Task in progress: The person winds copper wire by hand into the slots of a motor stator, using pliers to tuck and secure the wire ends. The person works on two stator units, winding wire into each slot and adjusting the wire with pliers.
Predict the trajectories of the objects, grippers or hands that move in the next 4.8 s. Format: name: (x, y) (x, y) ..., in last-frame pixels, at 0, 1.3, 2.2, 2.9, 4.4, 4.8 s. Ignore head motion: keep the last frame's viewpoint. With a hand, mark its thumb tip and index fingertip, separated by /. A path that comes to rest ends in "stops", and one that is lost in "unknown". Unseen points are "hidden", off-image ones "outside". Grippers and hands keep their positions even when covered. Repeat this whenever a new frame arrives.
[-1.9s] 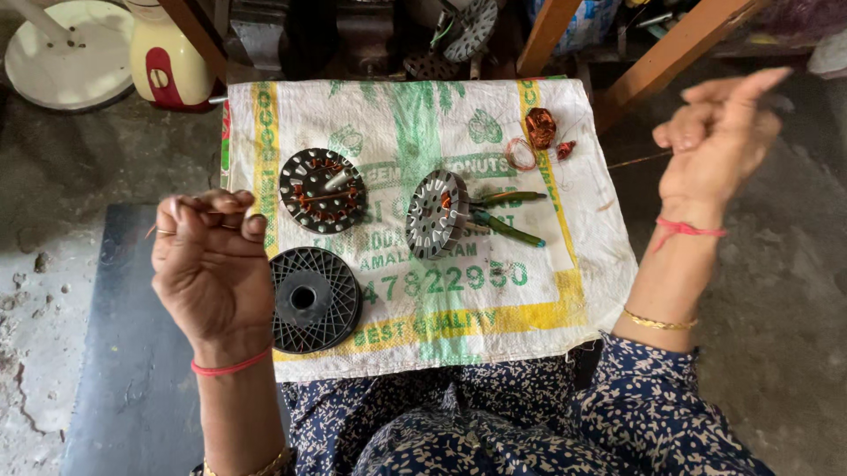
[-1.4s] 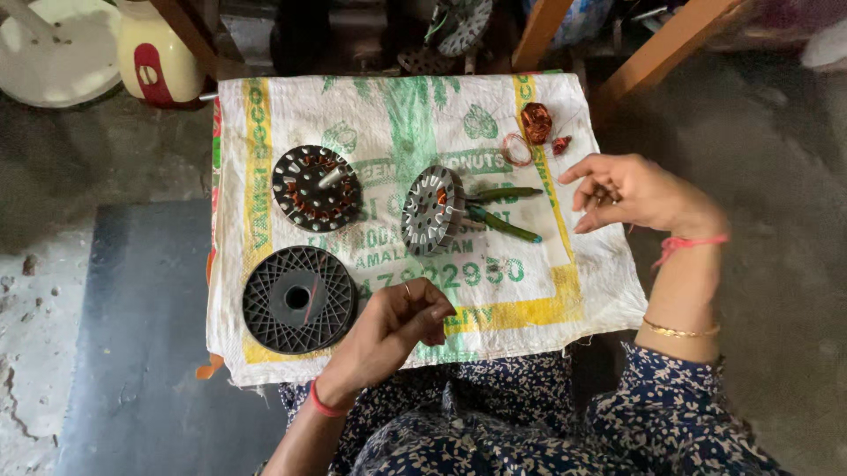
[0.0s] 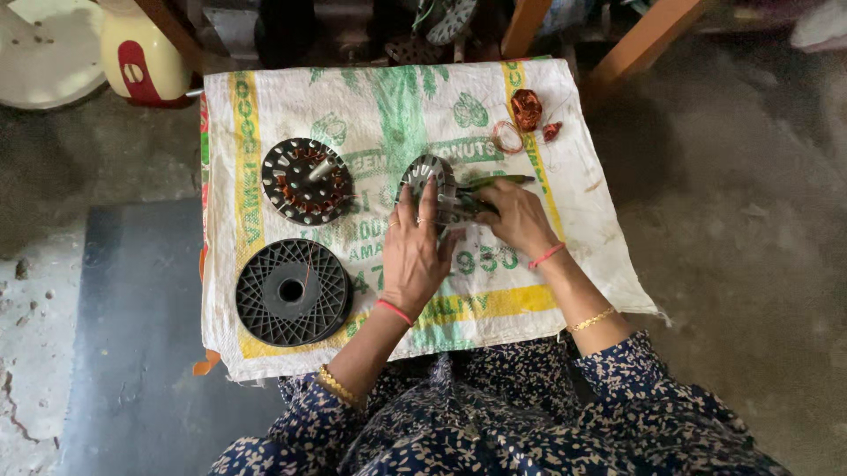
black spool of copper wire: (294, 292) (294, 292) (352, 282) (387, 303) (355, 221) (326, 253)
left hand: (456, 231)/(423, 175) (436, 410)/(433, 355) (394, 338)/(370, 222) (353, 320)/(383, 209) (360, 295)/(281, 176) (301, 329)/(275, 195)
right hand: (478, 217)/(477, 194) (421, 321)/(418, 321) (512, 202)/(520, 175) (450, 285)/(396, 250) (404, 322)/(423, 327) (413, 286)/(418, 292)

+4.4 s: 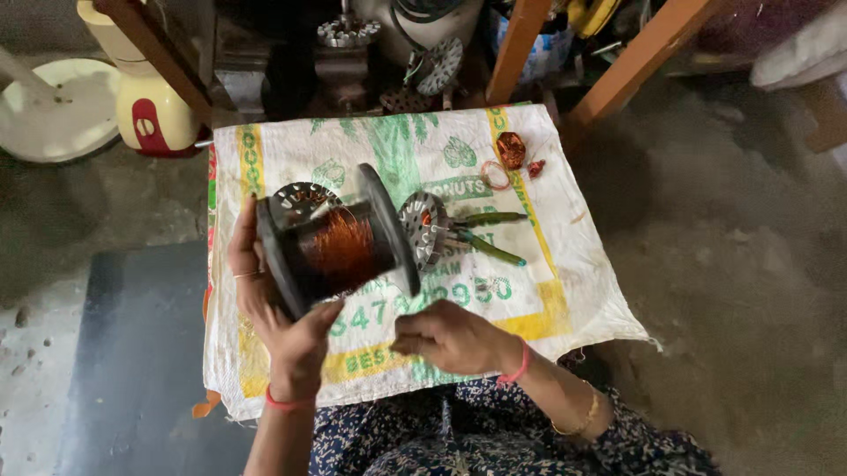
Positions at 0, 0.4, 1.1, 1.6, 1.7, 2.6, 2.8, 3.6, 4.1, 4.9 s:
black spool of copper wire: (339, 243) (314, 272) (331, 256) (319, 232) (347, 260) (297, 310) (256, 307) (240, 305) stops
small loop of copper wire: (495, 175) (495, 175) (495, 175) (495, 175) (495, 175) (495, 175) (495, 175) (502, 235) (453, 299) (454, 283)
left hand: (346, 311)/(274, 209) (292, 343)/(268, 225) (368, 304)/(294, 218) (315, 275)/(256, 226) (365, 310)/(316, 222) (331, 335)/(276, 272) (302, 335)/(249, 270) (512, 282)/(479, 250) (459, 294)/(462, 293) (439, 275)/(446, 262)
right hand: (393, 343)/(412, 347) (399, 307)/(405, 313) (412, 305)/(412, 314) (403, 311)/(414, 313) (413, 281)/(422, 291) (460, 209)/(464, 219) (485, 201)/(511, 164) (483, 229)/(483, 225) (533, 168)/(533, 157) (452, 283)/(445, 276)

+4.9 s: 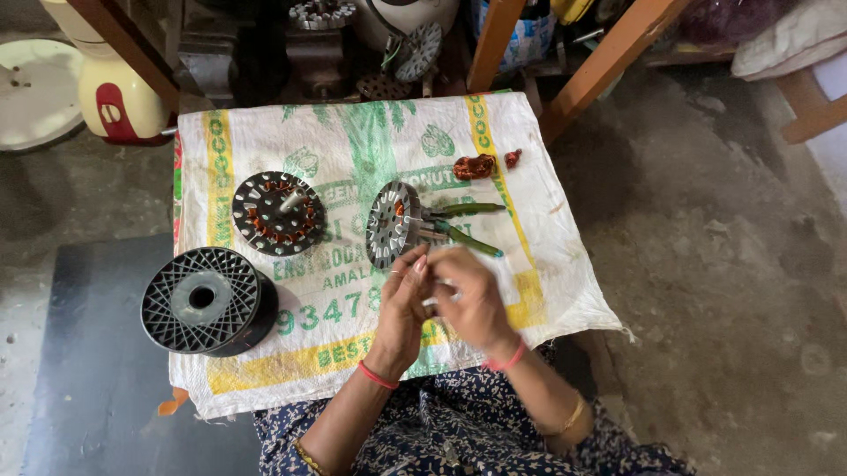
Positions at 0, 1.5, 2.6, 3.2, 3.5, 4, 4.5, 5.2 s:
small loop of copper wire: (426, 280) (82, 394) (23, 333) hidden hidden hidden hidden (335, 318)
left hand: (417, 269)/(425, 255) (29, 365)/(47, 337) outside (25, 326)/(18, 318) (187, 303)/(184, 294) (331, 332)/(313, 304) (412, 343)/(391, 254) (182, 338)/(196, 341)
right hand: (429, 278)/(422, 271) (461, 163)/(468, 155) (557, 174)/(556, 186) (684, 159)/(686, 170) (608, 157)/(615, 160) (446, 240)/(453, 232) (369, 324)/(360, 316) (384, 214)/(410, 189)

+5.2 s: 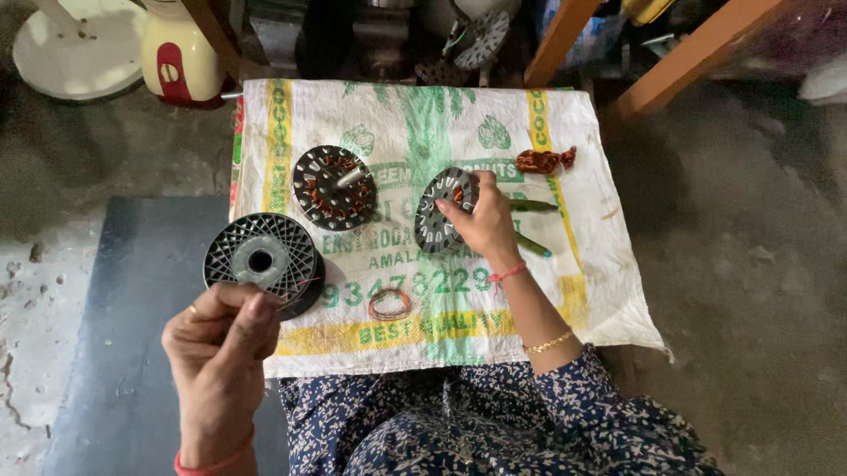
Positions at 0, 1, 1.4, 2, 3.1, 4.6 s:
grey stator with a single copper coil: (446, 210) (491, 146) stops
dark stator with a ring of copper coils: (333, 188) (333, 188) (333, 188) (340, 190) (432, 200) (425, 200)
left hand: (259, 300)/(270, 304) (252, 285)/(272, 289) (278, 268)/(291, 275) (251, 272)/(264, 283) (373, 269)/(370, 283) (354, 297)/(355, 312)
right hand: (441, 200)/(469, 177) (388, 177)/(407, 184) (336, 296)/(345, 303) (363, 186)/(376, 193) (426, 221)/(431, 228) (393, 237)/(393, 229)

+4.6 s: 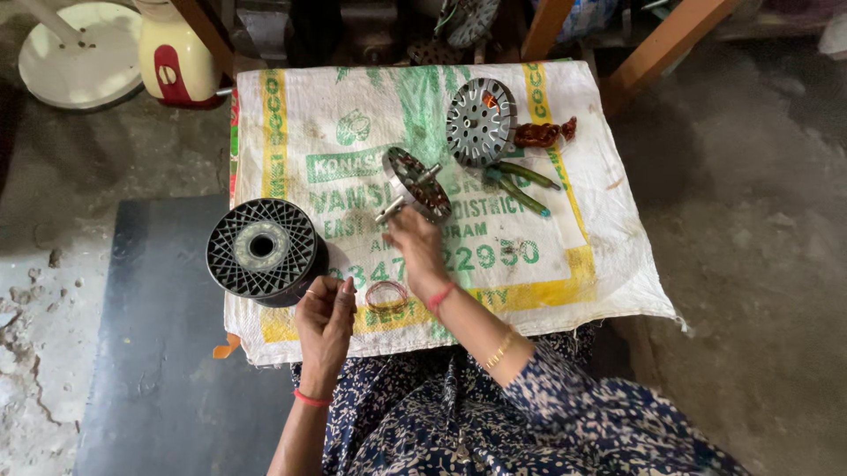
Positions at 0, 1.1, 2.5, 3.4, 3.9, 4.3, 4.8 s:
dark stator with a ring of copper coils: (417, 184) (413, 205) (432, 198) (436, 190) (417, 196) (417, 196) (405, 173)
left hand: (348, 282)/(351, 297) (390, 193)/(389, 185) (389, 215)/(388, 187) (429, 156)/(411, 162) (358, 194)/(366, 189) (327, 226)/(319, 191) (156, 197)/(128, 169)
right hand: (388, 222)/(387, 215) (451, 220)/(444, 218) (475, 200)/(464, 198) (454, 230)/(452, 238) (454, 229)/(450, 233) (455, 219)/(455, 216) (384, 193)/(412, 163)

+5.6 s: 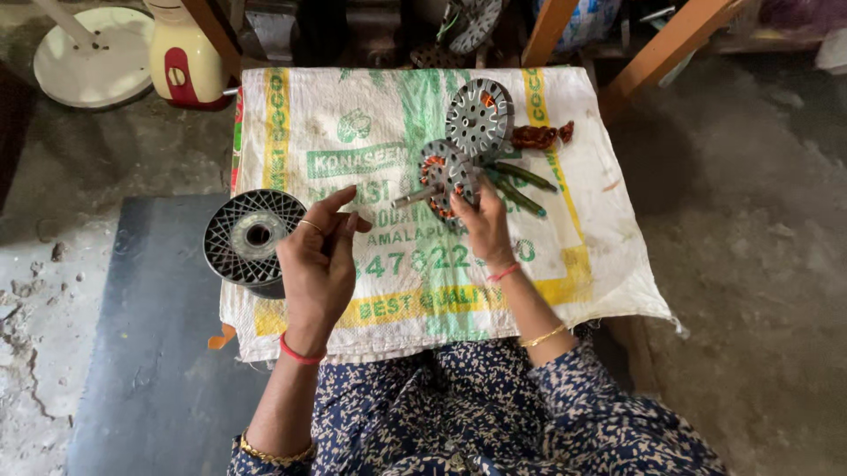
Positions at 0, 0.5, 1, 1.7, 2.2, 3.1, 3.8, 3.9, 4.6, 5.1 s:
dark stator with a ring of copper coils: (447, 180) (436, 187) (421, 176) (436, 182) (451, 198) (451, 193) stops
left hand: (349, 216)/(352, 189) (383, 208)/(378, 183) (397, 189)/(390, 183) (428, 211)/(413, 216) (454, 233)/(438, 238) (459, 228)/(475, 230) (480, 230)/(485, 189) (481, 233)/(488, 192) (486, 231)/(493, 214) (492, 225)/(492, 216)
right hand: (455, 193)/(452, 182) (453, 188)/(435, 163) (436, 180)/(446, 159) (448, 197)/(450, 194) (488, 224)/(492, 219) (500, 223)/(505, 218) (496, 223)/(498, 219) (494, 225)/(496, 220) (503, 223)/(499, 214) (500, 217)/(501, 213)

